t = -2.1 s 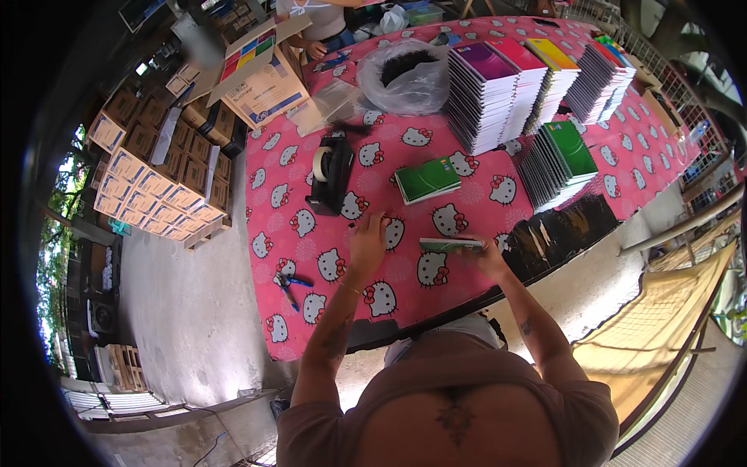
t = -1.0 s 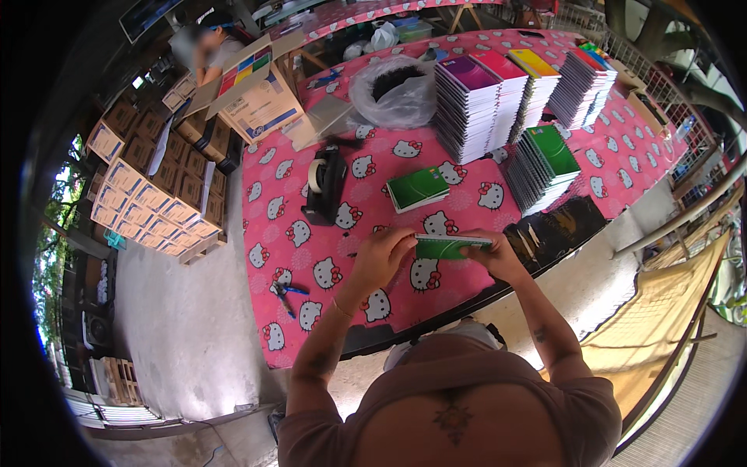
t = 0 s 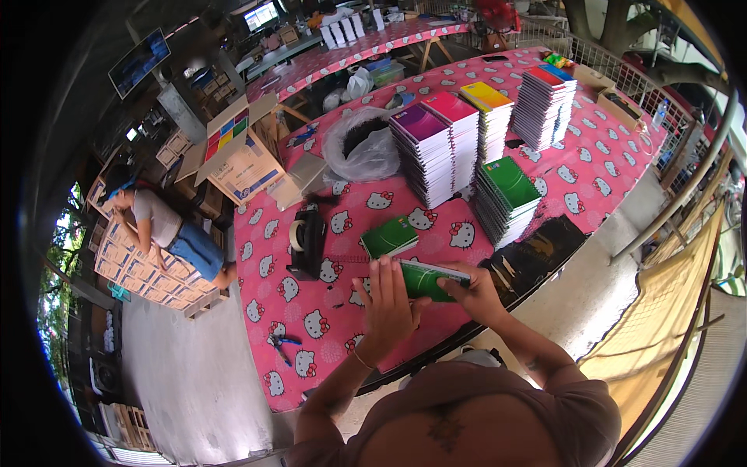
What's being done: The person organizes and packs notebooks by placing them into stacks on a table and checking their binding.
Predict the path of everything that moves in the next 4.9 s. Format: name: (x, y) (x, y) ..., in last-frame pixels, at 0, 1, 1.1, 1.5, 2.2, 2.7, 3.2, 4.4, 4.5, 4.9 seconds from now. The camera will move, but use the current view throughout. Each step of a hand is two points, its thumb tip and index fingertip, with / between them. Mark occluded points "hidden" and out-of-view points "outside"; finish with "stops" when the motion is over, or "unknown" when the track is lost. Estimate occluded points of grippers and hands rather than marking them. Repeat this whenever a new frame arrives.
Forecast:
green notebook: (434, 281) (431, 275) (428, 276) (449, 255) (450, 274) (456, 263) (464, 251) (464, 253) (467, 253) (481, 254)
left hand: (423, 289)/(390, 254) (432, 294)/(401, 247) (433, 289)/(396, 239) (468, 285)/(436, 233) (455, 296)/(439, 268) (462, 272)/(441, 235) (486, 277)/(450, 224) (458, 250)/(451, 237) (460, 250)/(454, 238) (480, 247)/(476, 232)
right hand: (440, 283)/(432, 270) (430, 283)/(420, 260) (428, 284)/(418, 261) (450, 276)/(452, 220) (457, 284)/(443, 247) (461, 269)/(447, 228) (459, 257)/(460, 200) (470, 252)/(468, 239) (474, 250)/(470, 237) (493, 244)/(490, 230)

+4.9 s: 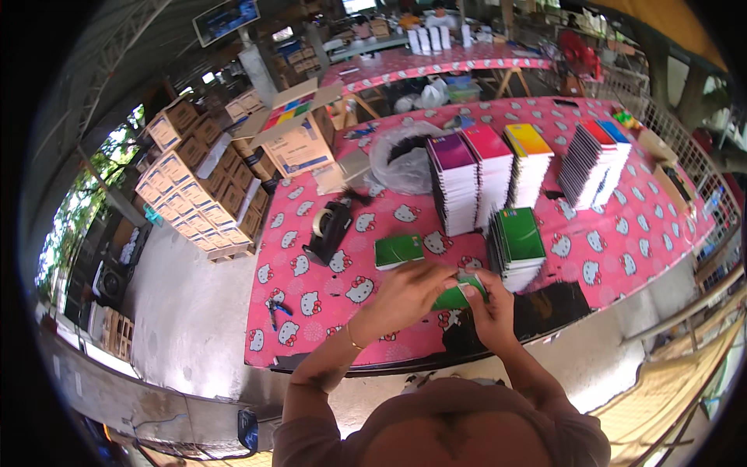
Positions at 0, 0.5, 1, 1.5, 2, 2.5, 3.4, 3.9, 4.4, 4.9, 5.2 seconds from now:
green notebook: (454, 292) (484, 288) (481, 283) (468, 288) (426, 320) (447, 315) (518, 232) stops
green notebook: (399, 250) (399, 250) (399, 250) (399, 250) (399, 250) (399, 250) (399, 250) (398, 244) (405, 254) (442, 322) (446, 317)
bundle of black spiral coils: (357, 197) (357, 197) (357, 197) (357, 197) (357, 197) (357, 197) (357, 197) (357, 197) (357, 197) (358, 192) (401, 218)
left hand: (454, 286)/(454, 271) (498, 315)/(474, 254) (485, 278)/(487, 263) (467, 281)/(470, 269) (432, 320)/(435, 311) (454, 312)/(465, 301) (404, 263)/(405, 254) (386, 264)/(391, 253) (399, 265)/(404, 259) (368, 205)/(367, 195) (401, 219)/(401, 211)
right hand: (470, 287)/(471, 273) (482, 291)/(488, 271) (486, 284)/(492, 268) (487, 282)/(484, 272) (450, 322)/(453, 316) (472, 309)/(480, 306) (526, 297)/(530, 284) (431, 293)/(433, 273) (427, 282)/(436, 265) (450, 330)/(458, 328) (453, 328)/(460, 325)

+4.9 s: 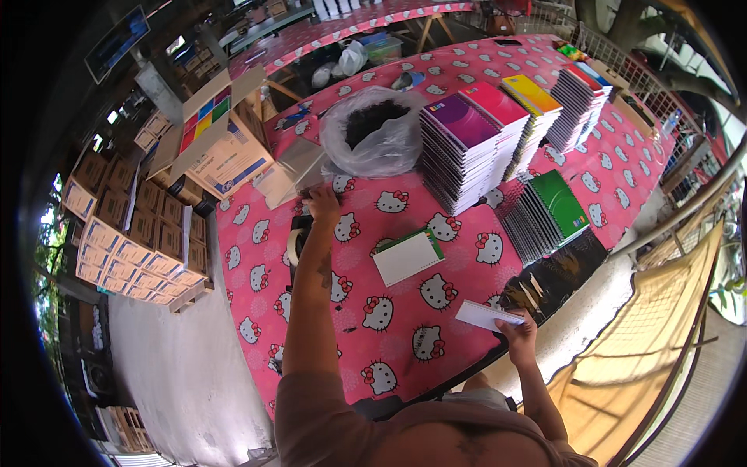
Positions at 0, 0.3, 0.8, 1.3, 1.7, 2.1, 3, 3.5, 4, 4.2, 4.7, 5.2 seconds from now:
bundle of black spiral coils: (317, 190) (386, 208) (343, 304) (351, 332) (351, 332) (351, 332) (344, 324) (342, 318) (321, 340) (319, 345) (329, 367) (326, 409)
white and green cover sheet: (405, 258) (405, 258) (405, 258) (405, 258) (404, 263) (484, 317) hidden hidden hidden hidden hidden hidden
left hand: (333, 202)/(328, 190) (384, 209)/(380, 199) (364, 302)/(342, 284) (400, 319)/(383, 304) (413, 280)/(415, 266) (474, 323)/(473, 308) (363, 304)/(336, 307) (355, 309)/(337, 303) (303, 324)/(318, 304) (286, 326)/(310, 303) (294, 346)/(320, 313) (286, 395)/(330, 364)
right hand: (497, 321)/(503, 316) (497, 317)/(503, 311) (502, 321)/(507, 314) (496, 322)/(495, 311) (496, 328)/(492, 318) (501, 301)/(493, 295) (490, 316)/(487, 307) stops

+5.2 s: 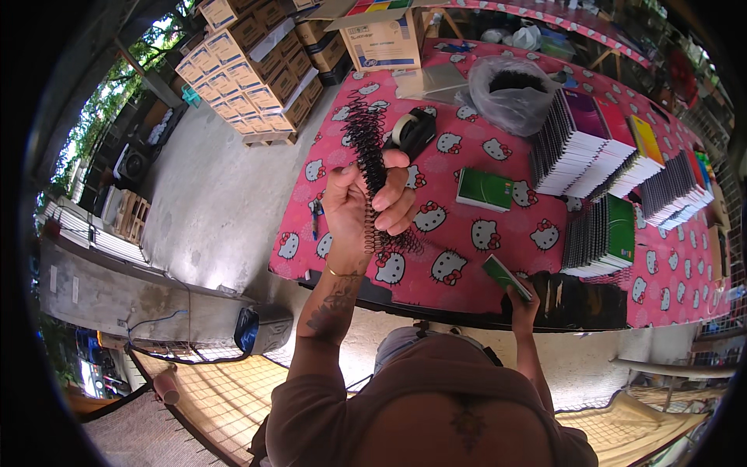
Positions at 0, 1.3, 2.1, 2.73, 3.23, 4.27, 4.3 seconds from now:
green notebook: (507, 278) (507, 278) (507, 277) (510, 276) (508, 269) (488, 283) (488, 282)
bundle of black spiral coils: (375, 175) (377, 173) (366, 175) (399, 190) stops
left hand: (344, 165)/(403, 153) (353, 153)/(400, 137) (340, 155)/(356, 158) (405, 199)/(404, 185) (463, 242)/(465, 230) (460, 272)/(461, 261) (457, 268)/(458, 256)
right hand: (509, 288)/(513, 278) (510, 287)/(514, 277) (510, 286)/(514, 276) (512, 287)/(516, 277) (510, 280)/(515, 267) (489, 292)/(490, 280) (490, 292)/(491, 279)

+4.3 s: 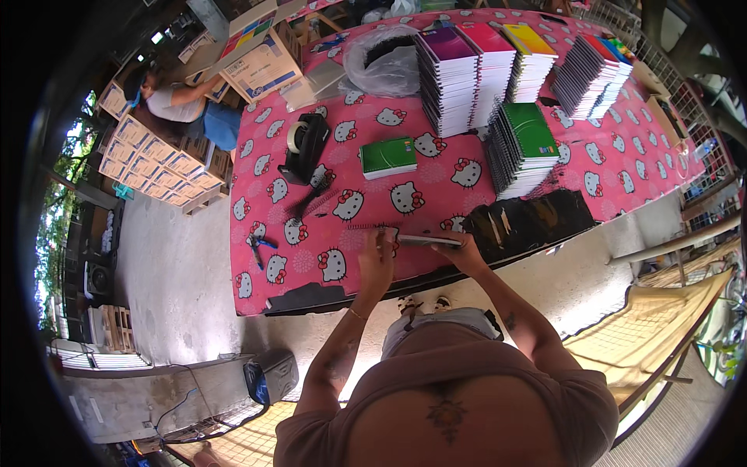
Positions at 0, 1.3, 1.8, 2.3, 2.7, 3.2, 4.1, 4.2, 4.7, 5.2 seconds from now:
green notebook: (428, 241) (414, 251) (402, 251) (391, 258) (386, 258) (385, 256) (391, 241) (388, 222) (389, 217) (417, 244)
single black spiral coil: (373, 228) (351, 227) (348, 214) (336, 229) (337, 235) (346, 230) (363, 206) (365, 203) (372, 201) hidden
left hand: (389, 240)/(386, 229) (381, 238)/(379, 230) (380, 248)/(372, 218) (363, 247)/(365, 234) (365, 247)/(366, 232) (364, 247)/(365, 224) (392, 249)/(375, 186) (397, 271)/(389, 210) (405, 272)/(404, 207) (421, 251)/(421, 238)
right hand: (434, 248)/(430, 236) (423, 256)/(417, 242) (409, 254)/(407, 241) (400, 260)/(396, 244) (396, 261)/(392, 245) (396, 258)/(393, 242) (386, 242)/(385, 227) (390, 239)/(388, 222) (399, 233)/(415, 189) (414, 251)/(426, 211)

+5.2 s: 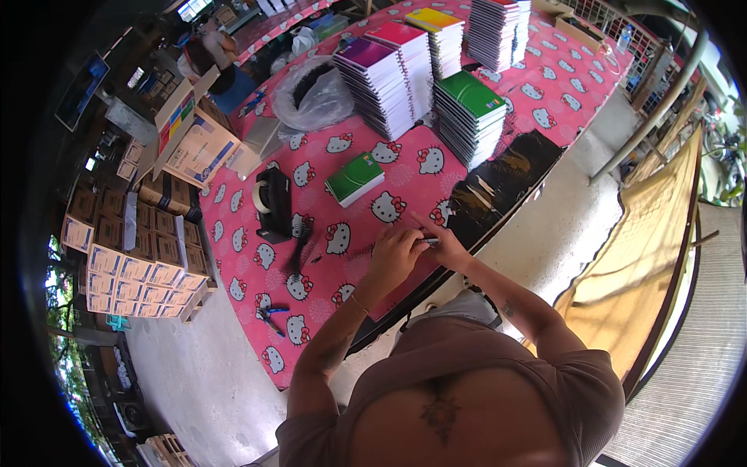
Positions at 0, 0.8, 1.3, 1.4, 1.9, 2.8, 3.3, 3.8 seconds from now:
green notebook: (419, 242) (425, 247) (424, 250) (433, 248) (469, 84) (471, 90) stops
green notebook: (355, 179) (355, 179) (355, 179) (355, 179) (355, 179) (425, 219) (424, 228) (422, 228)
left hand: (426, 245)/(420, 234) (426, 249)/(424, 239) (429, 249)/(425, 240) (433, 242)/(428, 232) (454, 75)/(452, 60) (405, 225)/(406, 208) (375, 243)/(370, 234) (383, 238)/(380, 230)
right hand: (418, 250)/(412, 209) (439, 250)/(432, 233) (438, 243)/(438, 239) (439, 230)/(442, 226) (479, 85)/(474, 75) (430, 215)/(423, 191) (429, 231)/(424, 221) (429, 229)/(422, 220)

